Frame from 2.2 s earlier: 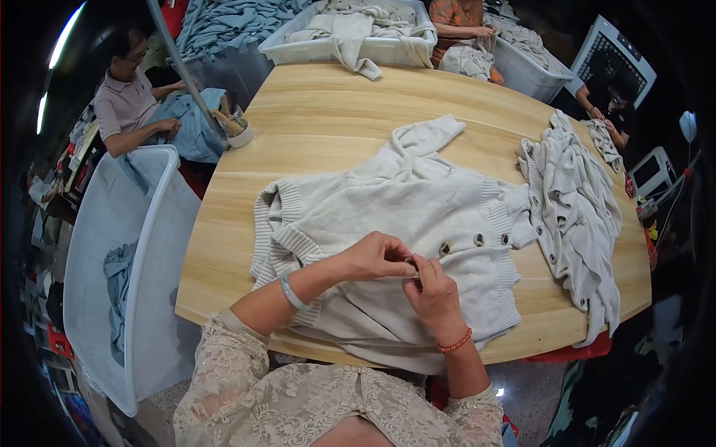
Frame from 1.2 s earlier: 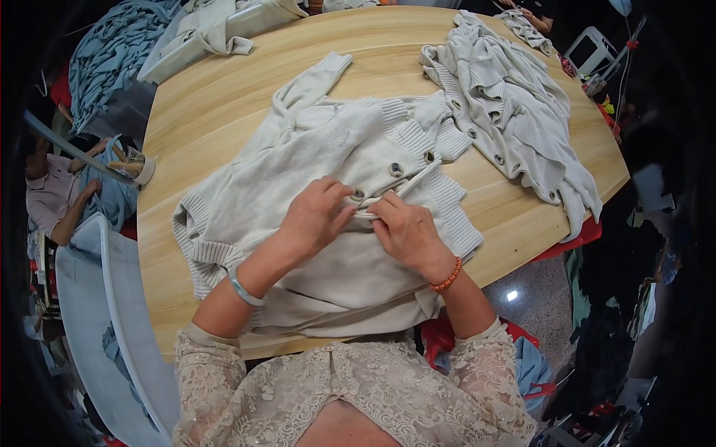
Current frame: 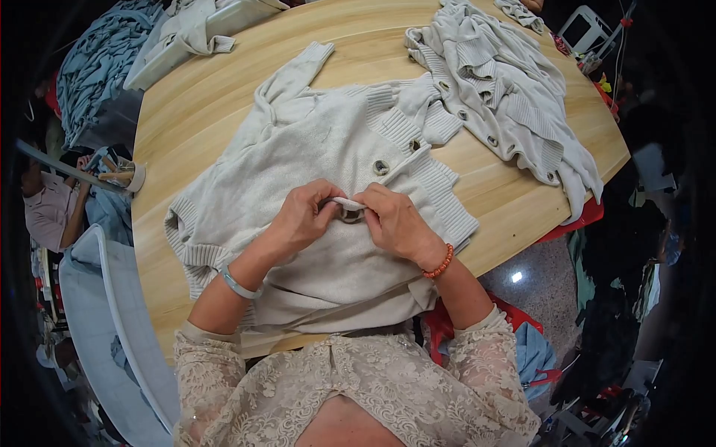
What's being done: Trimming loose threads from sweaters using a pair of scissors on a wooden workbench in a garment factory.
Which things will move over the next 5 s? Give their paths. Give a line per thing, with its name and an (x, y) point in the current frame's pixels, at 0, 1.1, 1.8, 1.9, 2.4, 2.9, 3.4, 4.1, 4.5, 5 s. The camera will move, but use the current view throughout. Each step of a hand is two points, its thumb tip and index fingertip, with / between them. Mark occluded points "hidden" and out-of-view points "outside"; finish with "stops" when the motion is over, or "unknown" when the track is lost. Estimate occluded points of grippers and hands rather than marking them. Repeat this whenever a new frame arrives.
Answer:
light grey buttoned cardigan: (319, 179) (316, 191) (311, 202) (313, 202) (328, 194) (307, 201) (283, 204) (275, 211) (290, 225) (277, 231)
left hand: (335, 205)/(340, 199) (359, 223)/(356, 221) (342, 240)/(349, 231) (342, 240)/(350, 232) (349, 224)/(352, 213) (403, 213)/(398, 207) (416, 215)/(414, 211) (395, 228)/(395, 217) (202, 254)/(182, 238) (371, 349)/(371, 333)
right hand: (365, 212)/(356, 197) (366, 246)/(364, 223) (374, 245)/(365, 227) (372, 247)/(363, 235) (420, 239)/(422, 233) (418, 236)/(412, 224) (422, 231)/(419, 203) (420, 233)/(419, 230) (444, 191)/(448, 172) (336, 280)/(323, 227)

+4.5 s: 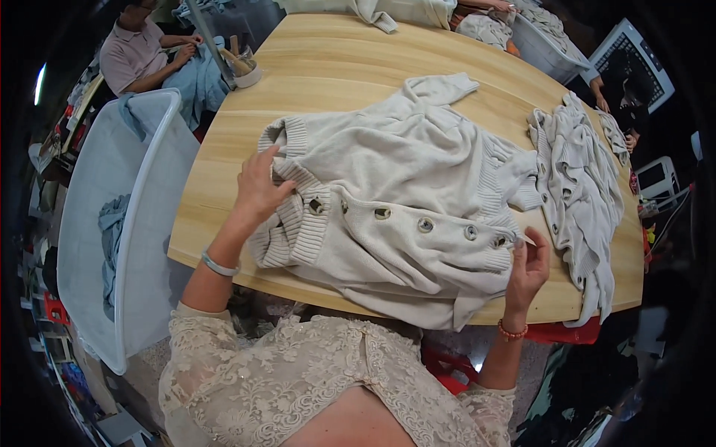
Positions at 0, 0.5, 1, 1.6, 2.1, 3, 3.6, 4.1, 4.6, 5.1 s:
light grey buttoned cardigan: (397, 201) (422, 196) (576, 277) (498, 23) hidden hidden hidden hidden hidden hidden
light grey buttoned cardigan: hidden (401, 194) (401, 194) (401, 194) (401, 194) (407, 167) (430, 192) (383, 194) (359, 191) (360, 185)
left hand: (286, 177)/(278, 151) (446, 325)/(466, 307) (569, 317)/(595, 267) outside (354, 182)/(359, 159) (290, 113)/(301, 104) (273, 238)/(274, 217) (291, 251)/(291, 223) (299, 236)/(298, 226) (305, 223)/(303, 217)
right hand: (518, 243)/(527, 230) (433, 261)/(450, 214) (597, 292)/(601, 283) (598, 235)/(594, 217) (493, 245)/(499, 220) (509, 198)/(505, 182) (486, 218)/(496, 216) (502, 224)/(506, 223) (594, 218)/(592, 211) (319, 231)/(317, 210)

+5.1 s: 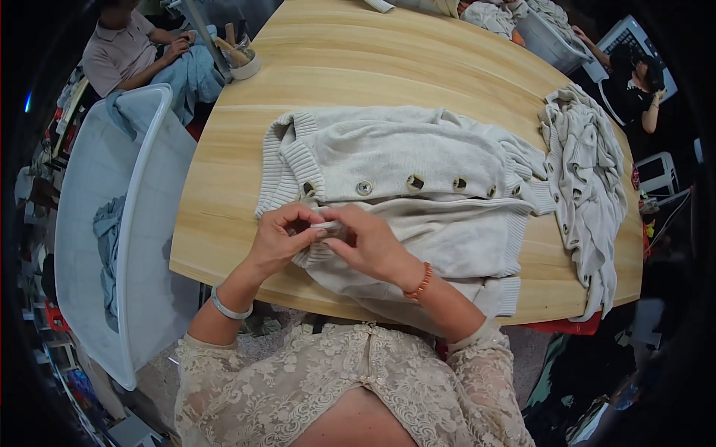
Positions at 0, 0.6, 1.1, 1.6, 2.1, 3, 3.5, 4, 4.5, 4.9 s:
left hand: (320, 231)/(318, 223) (309, 199)/(310, 184) (318, 221)/(321, 219) (309, 230)/(320, 220) (298, 203)/(305, 193) (364, 199)/(361, 201) (352, 216)/(364, 209) (349, 211)/(338, 207) (409, 208)/(416, 199) (418, 212)/(417, 210)
right hand: (337, 239)/(334, 217) (330, 246)/(330, 235) (329, 246)/(331, 217) (334, 242)/(336, 224) (363, 231)/(361, 220) (375, 222)/(380, 204) (379, 229)/(375, 210) (399, 238)/(401, 230) (420, 234)/(422, 227) (415, 233)/(429, 212)

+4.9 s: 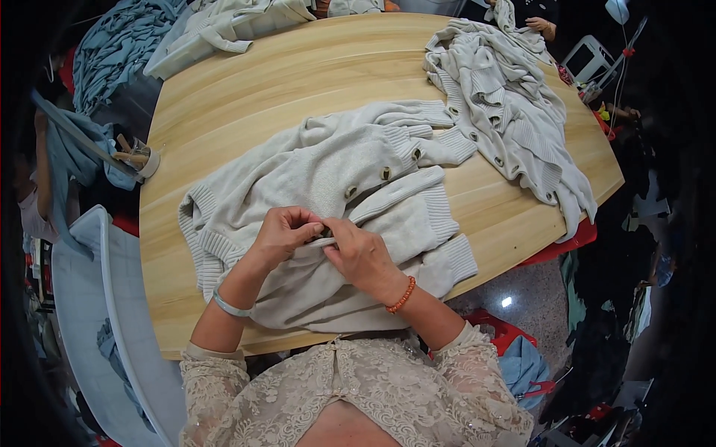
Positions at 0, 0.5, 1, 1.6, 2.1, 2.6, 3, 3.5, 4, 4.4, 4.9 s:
light grey buttoned cardigan: (330, 218) (311, 222) (324, 226) (339, 218) (334, 219) (332, 222) (336, 225) (345, 219) (346, 216) (342, 221) (336, 231)
left hand: (321, 227)/(321, 225) (319, 244)/(323, 235) (297, 231)/(289, 226) (356, 217)/(353, 219) (357, 229)/(358, 227) (343, 225)/(347, 220) (343, 223)/(336, 219) (375, 203)/(377, 193) (397, 199)/(395, 200) (376, 218)/(385, 209) (386, 212)/(390, 210)
right hand: (328, 248)/(328, 224) (345, 248)/(330, 236) (361, 242)/(362, 234) (362, 242)/(364, 229) (359, 236)/(364, 217) (371, 232)/(362, 218) (390, 232)/(391, 225) (402, 221)/(401, 216) (397, 220)/(405, 198) (400, 219)/(400, 204) (406, 218)/(397, 206)

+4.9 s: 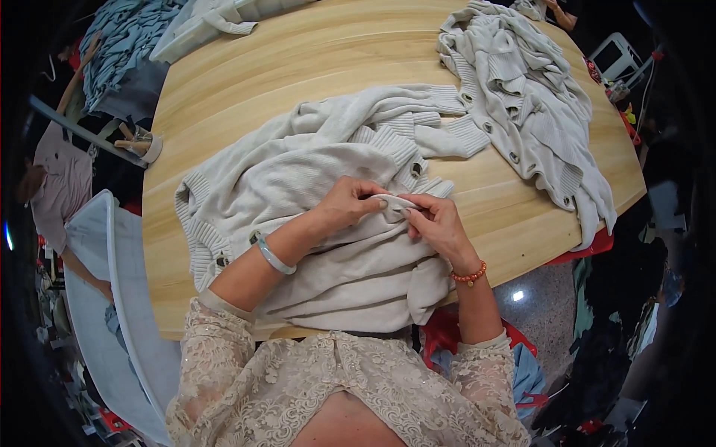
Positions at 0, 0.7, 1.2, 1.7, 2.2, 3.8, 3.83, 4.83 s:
light grey buttoned cardigan: (330, 221) (331, 218) (346, 212) (347, 218) (328, 220) (322, 225) (335, 227) outside
left hand: (384, 205)/(390, 203) (382, 209)/(386, 208) (385, 191)/(387, 183) (429, 183)/(425, 177) (433, 204)/(437, 194) (359, 334)/(352, 299) (356, 334)/(337, 286) outside
right hand: (406, 212)/(398, 199) (404, 225)/(396, 218) (431, 210)/(433, 200) (435, 208)/(437, 198) (439, 210)/(442, 186) (424, 244)/(423, 206) (455, 236)/(453, 199) (503, 184)/(507, 153)

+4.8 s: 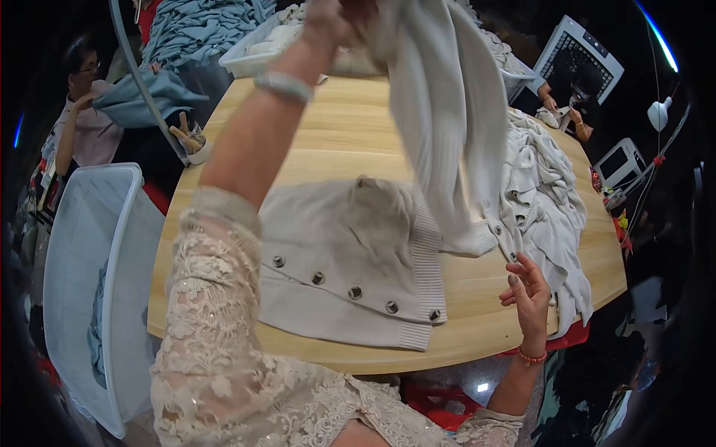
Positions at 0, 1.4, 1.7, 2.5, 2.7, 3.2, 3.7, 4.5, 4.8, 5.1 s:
light grey buttoned cardigan: (341, 263) (342, 262) (342, 264) (336, 259) (334, 258) (331, 259) (354, 250) (365, 255) (358, 256) (351, 259)
left hand: outside (227, 235)/(235, 234) (233, 269)/(239, 254) (264, 300)/(263, 293) (263, 305)/(263, 297) (254, 289)/(254, 280) (269, 293)/(268, 291) (257, 297)/(267, 290) (251, 298)/(257, 295) (242, 288)/(246, 279)
right hand: (509, 276)/(516, 254) (469, 247)/(455, 235) (455, 296)/(454, 277) (465, 276)/(466, 263) (315, 305)/(305, 278) (280, 312)/(280, 303) (272, 315)/(271, 302) (282, 315)/(284, 300) (278, 313)/(273, 302) (301, 317)/(302, 311)

